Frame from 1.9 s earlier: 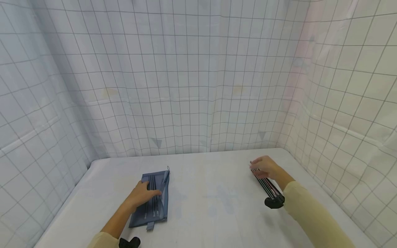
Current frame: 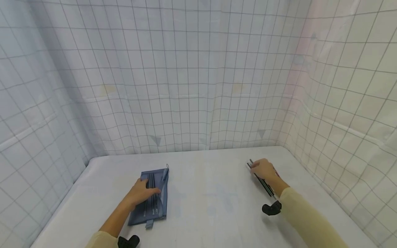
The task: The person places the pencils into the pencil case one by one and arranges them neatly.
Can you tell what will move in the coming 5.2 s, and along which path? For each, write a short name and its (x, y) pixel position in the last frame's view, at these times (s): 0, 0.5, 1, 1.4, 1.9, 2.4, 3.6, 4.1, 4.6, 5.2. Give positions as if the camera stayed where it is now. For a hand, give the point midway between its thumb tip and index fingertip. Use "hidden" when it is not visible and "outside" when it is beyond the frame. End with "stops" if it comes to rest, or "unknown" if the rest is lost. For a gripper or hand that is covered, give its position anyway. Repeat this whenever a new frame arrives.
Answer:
dark green pencil: (261, 180) (255, 177) (243, 178) (234, 179) (221, 181) (210, 181) (183, 186) (175, 190) (167, 195) (160, 195)
right hand: (245, 169) (243, 165) (233, 166) (224, 168) (211, 169) (201, 169) (175, 174) (167, 178) (160, 180) (158, 181)

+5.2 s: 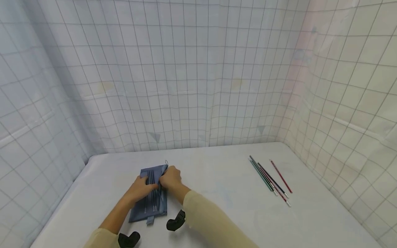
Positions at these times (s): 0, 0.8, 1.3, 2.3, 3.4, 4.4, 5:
right hand: (158, 178) (157, 175) (163, 172) (183, 171) (212, 164) (235, 161) (252, 166)

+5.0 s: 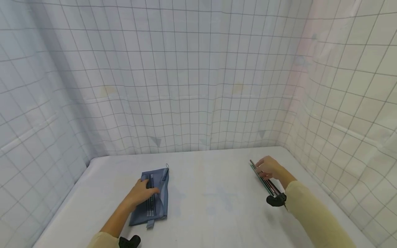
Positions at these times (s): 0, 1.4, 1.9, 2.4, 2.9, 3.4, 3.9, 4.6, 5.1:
teal pencil: (261, 178) (260, 177) (255, 173) (243, 173) (229, 178) (219, 180) (212, 182) (193, 188) (179, 192)
right hand: (250, 168) (249, 169) (244, 164) (234, 166) (221, 169) (210, 171) (203, 174) (183, 181) (168, 185)

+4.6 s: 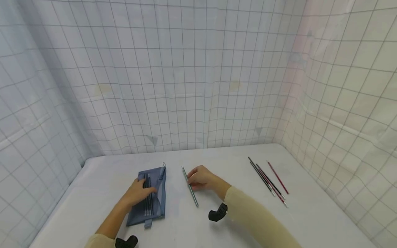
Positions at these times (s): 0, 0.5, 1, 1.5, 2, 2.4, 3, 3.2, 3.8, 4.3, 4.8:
teal pencil: (190, 187) (175, 191) (168, 193) (161, 193) hidden hidden hidden hidden hidden hidden hidden
right hand: (181, 180) (166, 185) (159, 185) (154, 184) (154, 180) (163, 176) (175, 172) (179, 171) (189, 168) (202, 166) (216, 165)

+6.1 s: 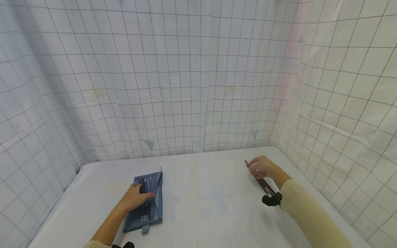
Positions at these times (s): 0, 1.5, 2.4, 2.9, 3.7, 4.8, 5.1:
black pencil with white end: (260, 181) (258, 182) (243, 174) (229, 175) (203, 183) (170, 195) (163, 197)
right hand: (243, 168) (245, 175) (231, 166) (218, 167) (193, 174) (161, 186) (155, 186)

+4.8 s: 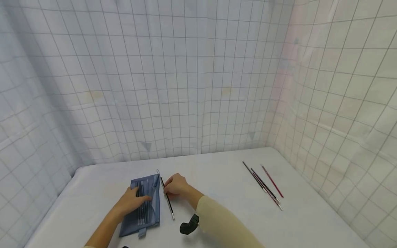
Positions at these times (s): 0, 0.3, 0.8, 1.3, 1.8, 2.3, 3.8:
black pencil with white end: (167, 198) (160, 199) (156, 197) (152, 197) hidden hidden hidden
right hand: (158, 189) (152, 189) (148, 188) (146, 187) (153, 183) (162, 178) (199, 168)

